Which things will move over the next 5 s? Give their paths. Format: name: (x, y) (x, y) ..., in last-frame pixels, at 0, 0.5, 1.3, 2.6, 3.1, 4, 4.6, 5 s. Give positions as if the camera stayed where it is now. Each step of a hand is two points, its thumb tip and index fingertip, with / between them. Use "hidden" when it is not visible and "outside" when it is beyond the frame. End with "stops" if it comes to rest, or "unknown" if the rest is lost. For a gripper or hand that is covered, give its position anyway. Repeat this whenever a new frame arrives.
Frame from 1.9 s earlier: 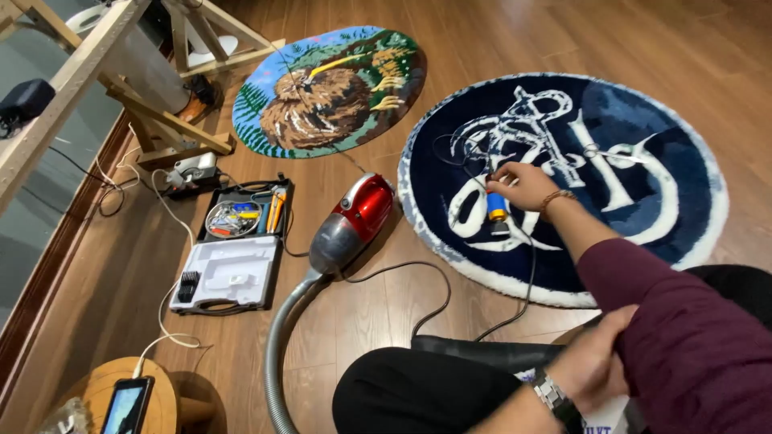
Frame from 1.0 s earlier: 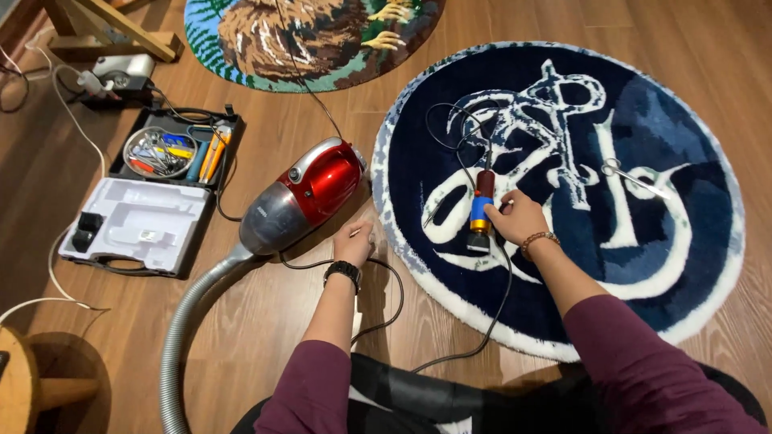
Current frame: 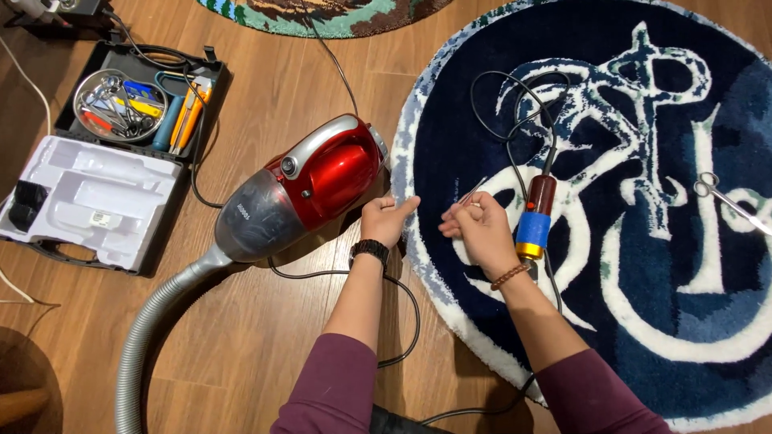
metal tweezers: (462, 205) (447, 193) (432, 195) (429, 192) (428, 194) (427, 185) (434, 183) (438, 182)
left hand: (416, 198)/(392, 203) (428, 203)/(403, 205) (415, 208)/(409, 211) (417, 208)/(413, 213) (417, 208)/(412, 216) (404, 199)/(397, 188) (412, 201)/(416, 214) (416, 202)/(415, 217)
right hand: (455, 208)/(457, 205) (437, 198)/(440, 191) (427, 202)/(424, 197) (427, 200)/(424, 198) (425, 203)/(421, 198) (422, 198)/(419, 190) (424, 196)/(423, 188) (424, 195)/(426, 187)

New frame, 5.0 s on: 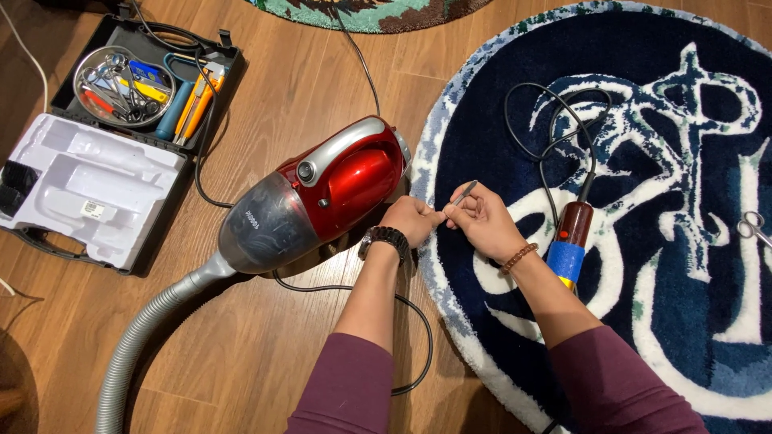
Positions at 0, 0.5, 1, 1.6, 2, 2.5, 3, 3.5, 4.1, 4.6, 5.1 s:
metal tweezers: (463, 195) (475, 187) (457, 208) (454, 209) (458, 198) (462, 195) (478, 187) (453, 213) (457, 203) (461, 197) (464, 201)
left hand: (436, 214)/(434, 230) (432, 197)/(435, 211) (429, 199)/(433, 202) (431, 210)/(436, 213) (435, 220)/(438, 226) (437, 216)/(435, 227) (432, 205)/(434, 203) (432, 207)/(434, 206) (435, 220)/(439, 224) stops
right hand: (445, 208)/(448, 200) (466, 188)/(471, 183) (449, 215)/(446, 211) (447, 220)/(443, 215) (446, 213)/(445, 205) (445, 206)/(448, 198) (472, 192)/(476, 180) (447, 220)/(443, 211) (448, 214)/(443, 207) stops

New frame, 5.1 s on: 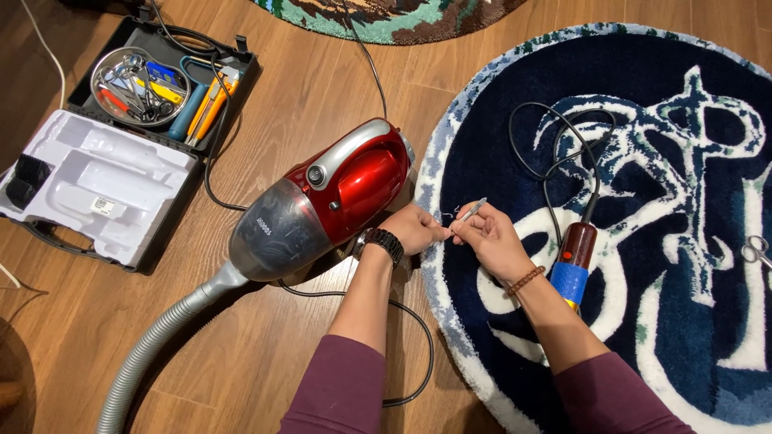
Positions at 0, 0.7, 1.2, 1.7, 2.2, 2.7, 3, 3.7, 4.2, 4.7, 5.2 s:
metal tweezers: (469, 213) (474, 212) (459, 233) (454, 230) (452, 229) (451, 228) (457, 221) (464, 217) (481, 210) (457, 232) (460, 222)
left hand: (442, 232)/(441, 240) (440, 216)/(443, 220) (442, 223)/(447, 225) (433, 235)/(441, 229) (433, 238)/(442, 232) (432, 238)/(441, 233) (435, 239)/(441, 238) (442, 236)/(435, 250) (435, 223)/(438, 222) (436, 231)/(439, 233) (441, 243)/(438, 245)
right hand: (453, 224)/(453, 216) (463, 217)/(464, 207) (452, 241)/(448, 233) (447, 241)/(441, 234) (447, 241)/(441, 234) (447, 242)/(441, 236) (448, 232)/(442, 228) (448, 228)/(447, 222) (472, 215)/(471, 206) (450, 242)/(445, 235) (449, 233)/(445, 228)

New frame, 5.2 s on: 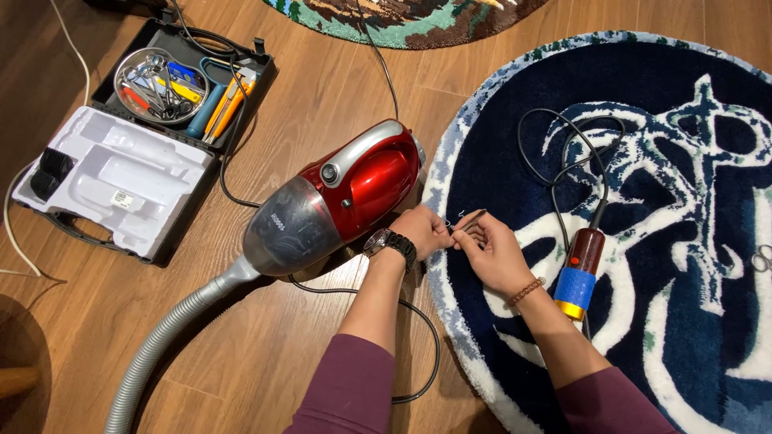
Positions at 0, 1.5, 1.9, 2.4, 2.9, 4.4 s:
metal tweezers: (468, 223) (468, 227) (480, 222) (464, 233) (460, 234) (504, 208)
left hand: (448, 243)/(446, 245) (438, 237)/(430, 231) (438, 236)/(429, 232) (439, 245)/(441, 238) (439, 244)/(447, 239) (436, 235)/(422, 232)
right hand: (457, 233)/(453, 229) (458, 235)/(452, 229) (467, 226)/(466, 220) (457, 239)/(453, 232) (452, 244)/(448, 239) (492, 208)/(493, 202)

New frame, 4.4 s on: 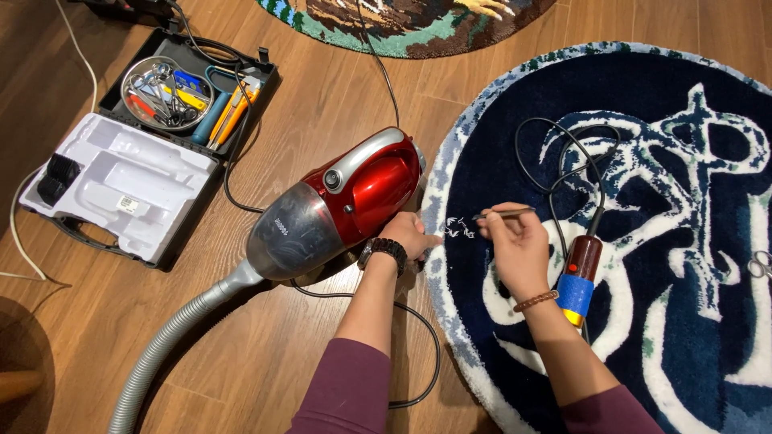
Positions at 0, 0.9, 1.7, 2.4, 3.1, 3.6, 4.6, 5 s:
metal tweezers: (504, 213) (494, 213) (499, 224) (485, 235) (464, 243) stops
left hand: (437, 241)/(423, 238) (424, 207)/(414, 231) (443, 253)/(423, 236) (443, 260)/(423, 236) (438, 260)/(423, 238) (437, 257)/(423, 236) (441, 251)/(422, 235) (439, 249)/(422, 235)
right hand: (492, 214)/(494, 208) (486, 212)/(488, 207) (492, 223)/(492, 218) (477, 238)/(475, 230) (458, 250)/(454, 245) stops

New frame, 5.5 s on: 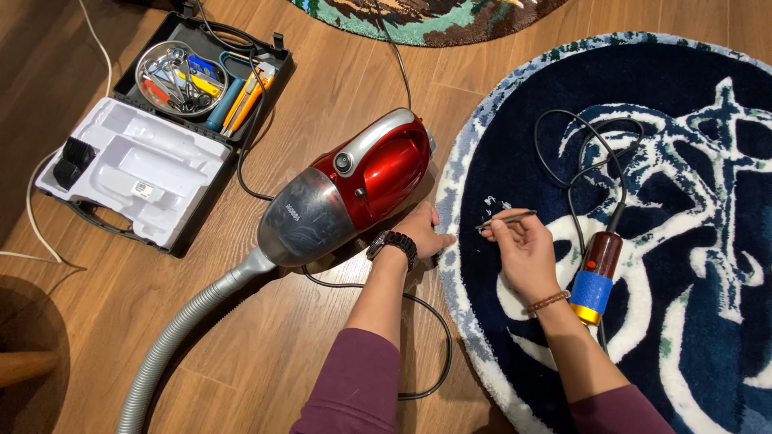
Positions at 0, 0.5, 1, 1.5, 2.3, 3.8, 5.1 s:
metal tweezers: (505, 219) (474, 237) (493, 224) (476, 237) (502, 222) (510, 218) (514, 223)
right hand: (497, 222)/(494, 218) (466, 242)/(463, 239) (486, 224)/(484, 220) (470, 241)/(466, 236) (493, 222)/(493, 218) (505, 218)/(504, 214) (507, 222)/(508, 216)

